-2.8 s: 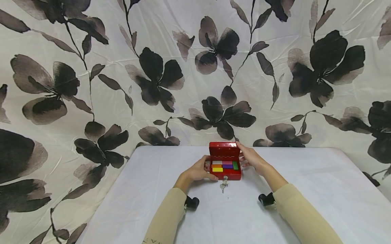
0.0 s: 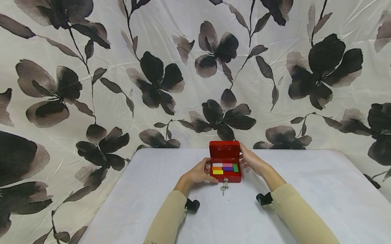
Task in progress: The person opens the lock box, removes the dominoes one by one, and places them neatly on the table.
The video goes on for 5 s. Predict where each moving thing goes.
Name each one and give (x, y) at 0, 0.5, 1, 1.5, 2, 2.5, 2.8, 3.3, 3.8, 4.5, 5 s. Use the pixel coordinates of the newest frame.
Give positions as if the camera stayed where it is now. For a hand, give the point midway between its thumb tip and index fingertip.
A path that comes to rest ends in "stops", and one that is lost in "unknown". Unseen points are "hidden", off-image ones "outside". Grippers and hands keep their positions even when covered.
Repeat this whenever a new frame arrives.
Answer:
right hand: (230, 146) (231, 145) (230, 145) (232, 146) (232, 146) (233, 148) (235, 149) (236, 152) (235, 157) (230, 162) (228, 166)

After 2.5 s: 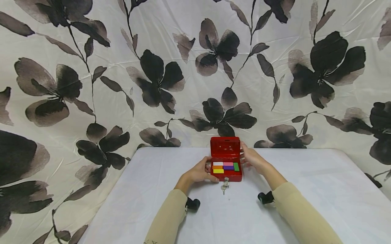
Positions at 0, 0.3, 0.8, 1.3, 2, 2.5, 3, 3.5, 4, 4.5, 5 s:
right hand: (234, 147) (235, 148) (237, 151) (235, 156) (231, 161) (229, 165) (228, 167) (227, 168) stops

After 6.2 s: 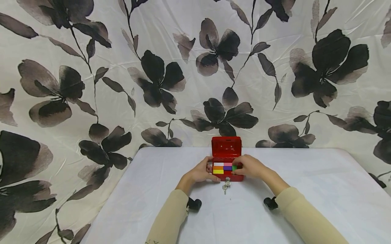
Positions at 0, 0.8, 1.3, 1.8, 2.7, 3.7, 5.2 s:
green domino: (235, 168) (234, 165) (237, 164) (240, 163) (250, 161) (248, 162) (247, 163)
right hand: (226, 169) (226, 166) (229, 164) (233, 163) (242, 161) (239, 163) (239, 163)

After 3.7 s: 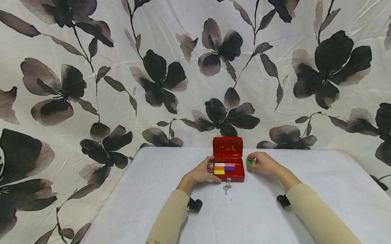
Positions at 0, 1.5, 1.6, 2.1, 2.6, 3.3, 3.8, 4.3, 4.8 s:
right hand: (241, 164) (240, 164) (240, 164) (245, 165) (243, 164) (231, 165) (226, 166) stops

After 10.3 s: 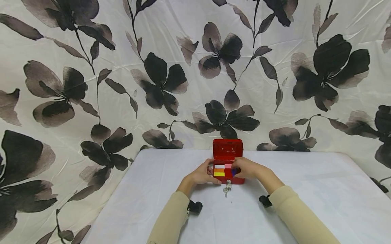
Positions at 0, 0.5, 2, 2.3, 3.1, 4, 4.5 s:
purple domino: (234, 172) (234, 171) (233, 170) (234, 167) (240, 166) (249, 166) (256, 164)
right hand: (227, 174) (226, 174) (225, 170) (226, 168) (232, 167) (241, 167) (247, 166)

